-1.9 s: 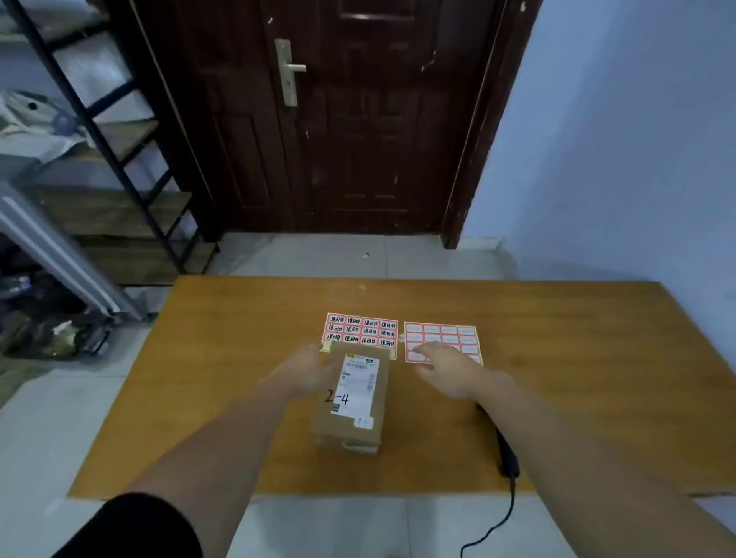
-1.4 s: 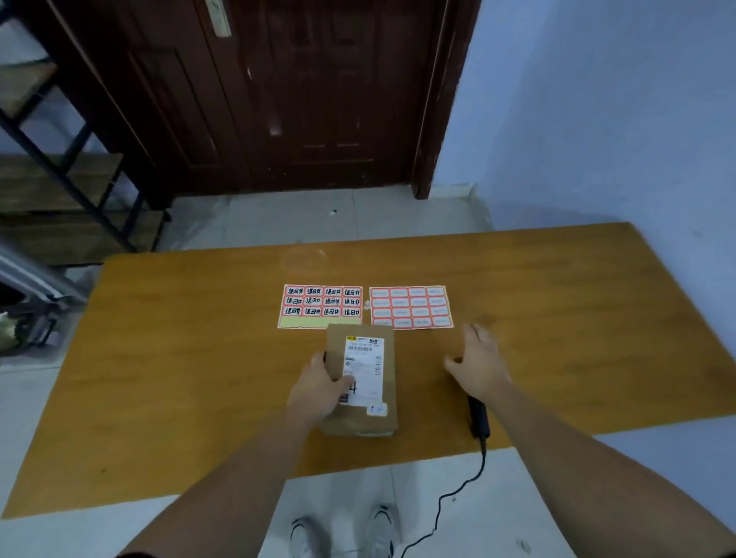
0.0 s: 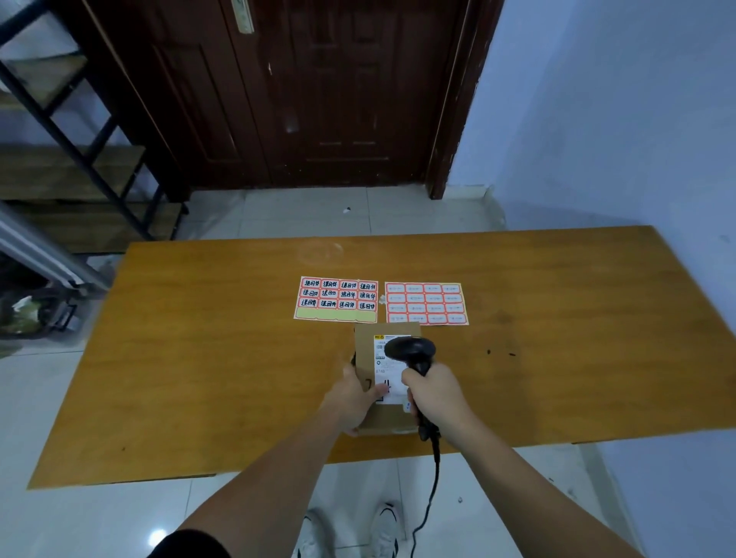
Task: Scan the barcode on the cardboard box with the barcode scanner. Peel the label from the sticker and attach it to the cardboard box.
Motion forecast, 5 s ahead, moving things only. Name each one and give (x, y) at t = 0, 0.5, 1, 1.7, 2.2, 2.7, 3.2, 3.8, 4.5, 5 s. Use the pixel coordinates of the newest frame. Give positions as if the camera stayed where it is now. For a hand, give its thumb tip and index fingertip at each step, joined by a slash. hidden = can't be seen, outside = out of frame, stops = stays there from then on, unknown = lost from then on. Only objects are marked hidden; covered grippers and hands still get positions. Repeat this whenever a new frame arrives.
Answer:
cardboard box: (388, 379) (388, 378) (389, 378) (390, 378) (393, 377) (392, 376) (392, 376) (345, 384) stops
black barcode scanner: (417, 368) (415, 365) (421, 366) (427, 365) (482, 375) (477, 381) (475, 373) stops
left hand: (386, 385)/(354, 362) (387, 385)/(354, 363) (387, 386)/(354, 362) (386, 386)/(354, 357) (387, 383)/(355, 357) (391, 383)/(353, 350) (381, 371)/(352, 343) (334, 375)/(303, 351) (311, 315)/(295, 296) (311, 307)/(298, 296)
right hand: (405, 379)/(407, 388) (403, 375)/(403, 384) (408, 375)/(409, 384) (418, 373)/(420, 389) (468, 377)/(476, 376) (465, 384)/(484, 383) (402, 369)/(416, 354) (351, 382)/(374, 358) (378, 322)/(362, 307) (374, 325)/(361, 315)

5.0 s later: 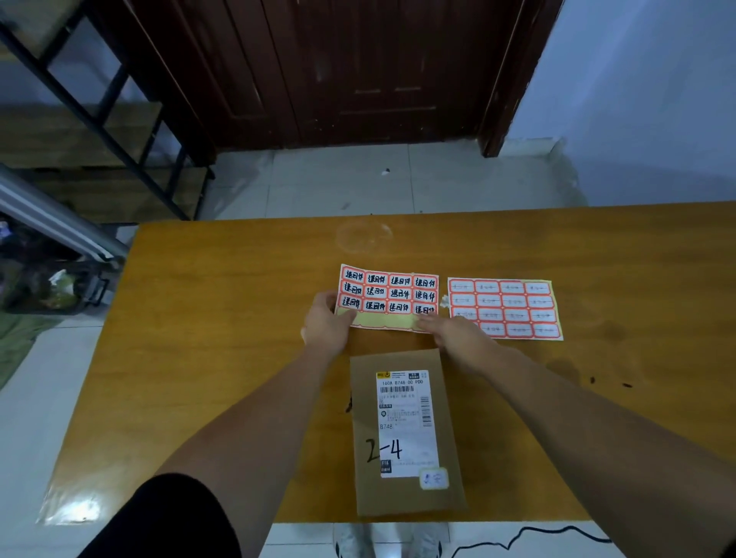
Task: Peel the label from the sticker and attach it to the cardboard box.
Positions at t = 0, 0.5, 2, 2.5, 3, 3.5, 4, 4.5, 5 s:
sticker sheet with bold black writing: (388, 298) (379, 272) (363, 290) (362, 314) (366, 331) stops
small red-bordered label: (351, 303) (370, 269) (421, 282) (424, 312) (416, 368) (421, 375) (415, 363) stops
left hand: (354, 312)/(336, 295) (368, 283)/(366, 283) (329, 311)/(330, 308) (328, 316)/(313, 302) (402, 371)/(417, 374) (413, 377)/(412, 386) (404, 351)/(397, 369) (399, 355)/(391, 366) (402, 354)/(390, 361)
right hand: (435, 338)/(417, 322) (388, 278)/(384, 264) (437, 278)/(434, 282) (436, 307)/(434, 314) (417, 382)/(421, 371) (433, 375)/(434, 369) (425, 351)/(426, 353) (418, 349)/(421, 352) (421, 346)/(423, 347)

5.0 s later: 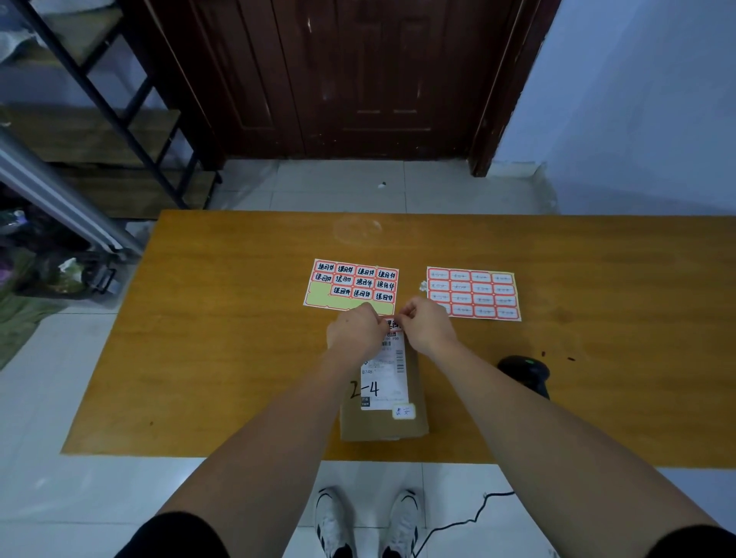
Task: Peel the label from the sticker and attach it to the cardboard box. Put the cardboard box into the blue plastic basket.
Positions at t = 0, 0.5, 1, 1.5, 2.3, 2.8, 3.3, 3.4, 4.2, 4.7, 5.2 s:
cardboard box: (383, 379) (383, 379) (383, 379) (383, 379) (291, 327) outside outside outside hidden outside outside
small red-bordered label: (392, 324) (391, 326) (393, 328) (392, 327) (282, 259) outside hidden hidden hidden hidden hidden
left hand: (383, 319)/(373, 325) (385, 314)/(373, 315) (392, 323)/(371, 317) (334, 321)/(327, 319) (268, 343)/(270, 346) outside unknown
right hand: (399, 313)/(401, 315) (396, 313)/(409, 316) (392, 321)/(408, 322) (424, 323)/(423, 325) (317, 332)/(326, 305) outside outside outside unknown

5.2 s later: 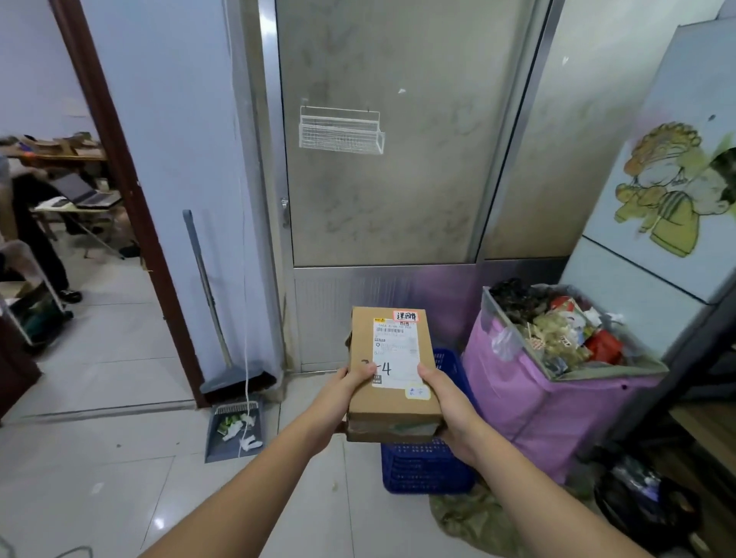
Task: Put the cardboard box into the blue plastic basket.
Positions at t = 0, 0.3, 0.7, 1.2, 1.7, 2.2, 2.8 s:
cardboard box: (392, 372) (369, 318) (378, 288) (400, 269) (414, 284) (418, 337) (422, 384)
small red-bordered label: (406, 315) (385, 274) (392, 253) (414, 244) (427, 267) (428, 324) (431, 370)
left hand: (374, 360)/(371, 366) (353, 308)/(355, 316) (365, 275)/(368, 284) (390, 256)/(393, 265) (405, 278)/(407, 282) (411, 335)/(411, 339) (417, 381)/(415, 381)
right hand: (416, 363)/(404, 366) (390, 316)/(383, 322) (391, 281)/(388, 289) (411, 264)/(409, 271) (419, 277)/(426, 290) (424, 330)/(428, 338) (428, 386)/(431, 388)

